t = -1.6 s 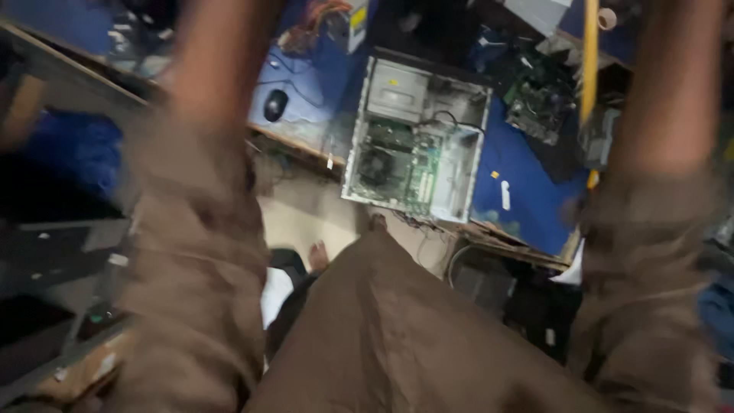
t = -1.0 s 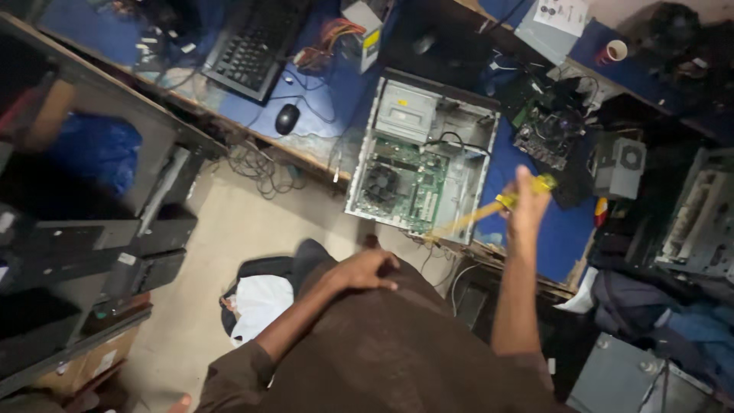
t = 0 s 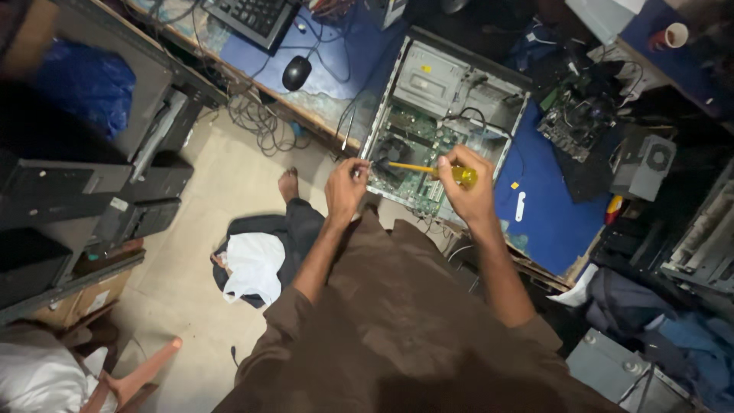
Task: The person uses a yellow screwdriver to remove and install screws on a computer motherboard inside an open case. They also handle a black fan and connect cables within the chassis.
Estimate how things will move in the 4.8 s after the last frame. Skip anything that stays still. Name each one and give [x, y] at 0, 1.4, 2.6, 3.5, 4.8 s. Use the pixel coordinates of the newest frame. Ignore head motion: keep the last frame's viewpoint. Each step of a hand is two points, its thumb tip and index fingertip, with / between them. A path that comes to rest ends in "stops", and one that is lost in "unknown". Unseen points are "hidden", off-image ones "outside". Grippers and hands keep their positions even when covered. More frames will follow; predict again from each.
yellow screwdriver: [438, 172] [406, 160] hidden [394, 158] hidden
left hand: [367, 171]/[366, 164] [389, 168]/[394, 156] [382, 165]/[392, 153] [387, 165]/[387, 156] [384, 166]/[390, 160]
right hand: [441, 159]/[448, 168] [394, 167]/[402, 141] [397, 162]/[406, 148] [386, 162]/[409, 152] [385, 157]/[402, 141]

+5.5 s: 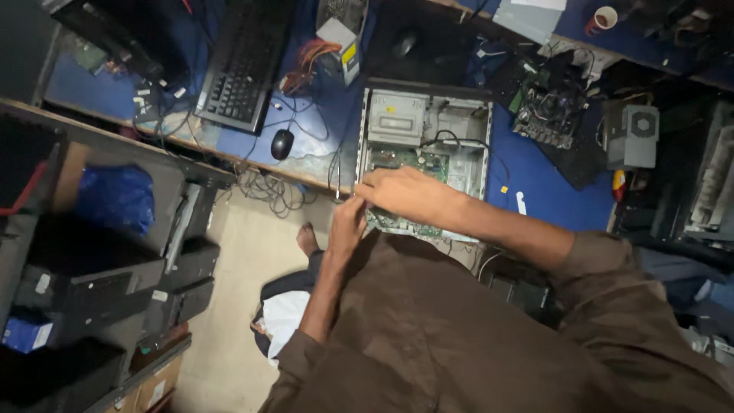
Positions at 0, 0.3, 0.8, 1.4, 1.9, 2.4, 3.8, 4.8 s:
yellow screwdriver: hidden hidden hidden hidden [381, 168] [451, 144] [439, 150] [422, 150]
left hand: [363, 211]/[369, 197] [369, 206]/[371, 196] [367, 205]/[371, 200] [362, 203]/[364, 198] [373, 192]/[380, 183] [432, 158]/[435, 148] [423, 162]/[424, 154] [414, 164]/[416, 156]
right hand: [375, 203]/[371, 192] [356, 198]/[390, 189] [361, 199]/[385, 191] [351, 196]/[376, 187] [378, 189]/[386, 171] [445, 146]/[453, 142] [432, 155]/[437, 148] [415, 150]/[437, 143]

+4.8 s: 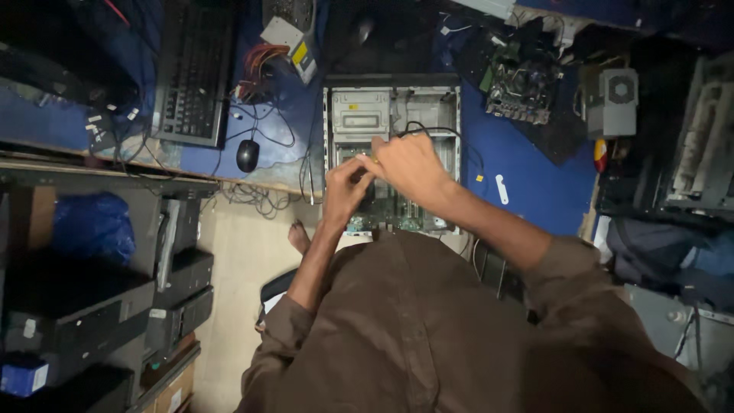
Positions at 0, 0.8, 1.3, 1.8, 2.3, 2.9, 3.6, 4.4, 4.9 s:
yellow screwdriver: [374, 159] hidden hidden hidden hidden [388, 169] [375, 190] [410, 203] hidden
left hand: [369, 173]/[370, 164] [368, 174]/[378, 161] [370, 171]/[372, 160] [376, 176]/[378, 166] [372, 177]/[376, 163] [372, 176]/[379, 165] [368, 205]/[370, 189] [396, 198]/[398, 189] [397, 194]/[402, 183]
right hand: [363, 163]/[386, 153] [365, 167]/[377, 143] [360, 167]/[383, 149] [368, 167]/[400, 165] [382, 173]/[380, 158] [388, 173]/[389, 158] [392, 189]/[388, 165] [430, 183]/[414, 169] [410, 182]/[412, 173]

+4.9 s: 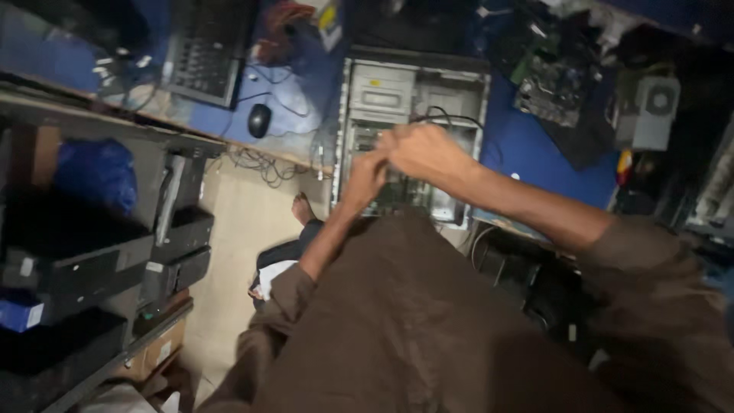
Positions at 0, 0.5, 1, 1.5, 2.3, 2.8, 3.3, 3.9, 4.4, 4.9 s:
left hand: [385, 166]/[392, 154] [384, 159]/[392, 142] [384, 155]/[389, 144] [386, 158]/[390, 149] [382, 155]/[388, 143] [391, 159]/[395, 148] [387, 151]/[391, 137] [378, 152]/[382, 144] [374, 149]/[374, 147] [371, 148]/[369, 143]
right hand: [394, 153]/[397, 143] [401, 149]/[393, 137] [384, 153]/[394, 136] [382, 144]/[410, 145] [390, 149]/[389, 124] [384, 146]/[418, 147] [387, 143]/[420, 141] [392, 140]/[392, 127] [381, 138]/[373, 109] [377, 145]/[391, 123]

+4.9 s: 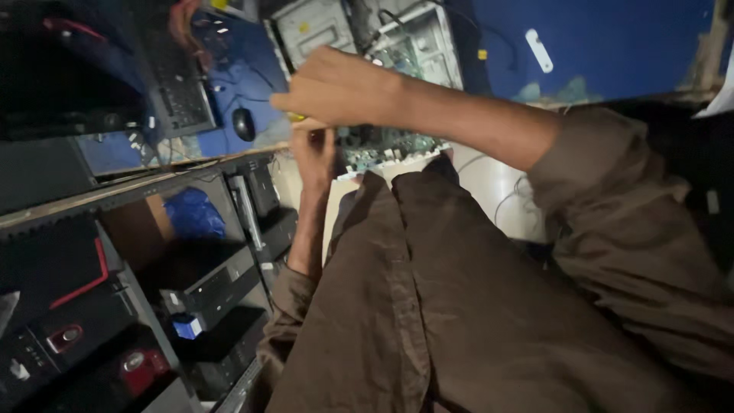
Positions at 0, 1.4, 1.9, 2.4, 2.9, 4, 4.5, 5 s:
yellow screwdriver: [298, 117] hidden [351, 117] [351, 111] [361, 112] [375, 124] [364, 130] [368, 142]
left hand: [329, 125]/[324, 122] [351, 128]/[346, 111] [355, 123]/[351, 109] [352, 128]/[351, 105] [364, 133]/[360, 122] [375, 140]/[374, 130] [371, 143]/[370, 130] [368, 152]/[364, 140]
right hand: [297, 130]/[298, 102] [339, 115]/[373, 98] [349, 117]/[346, 95] [343, 115]/[355, 93] [331, 129]/[362, 110] [354, 134]/[376, 119] [354, 148]/[361, 125] [344, 157]/[378, 137]

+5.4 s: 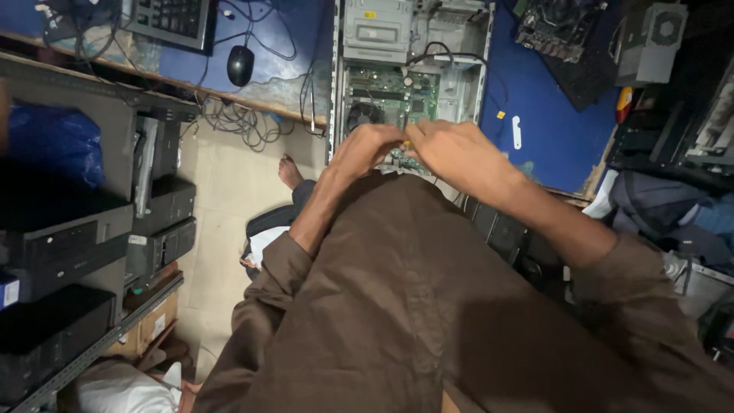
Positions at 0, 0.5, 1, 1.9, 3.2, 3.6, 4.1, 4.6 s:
yellow screwdriver: [407, 143] hidden hidden hidden [409, 124] [423, 136] [435, 138] [441, 131]
left hand: [393, 145]/[404, 138] [386, 144]/[388, 132] [383, 145]/[387, 132] [381, 142]/[399, 128] [387, 147]/[401, 120] [403, 151]/[406, 134] [405, 166]/[414, 144] [406, 140]/[410, 119]
right hand: [408, 155]/[420, 135] [383, 137]/[407, 128] [376, 128]/[410, 131] [403, 141]/[418, 122] [402, 134]/[424, 113] [420, 149]/[435, 129] [428, 150]/[425, 133] [434, 127]/[431, 126]

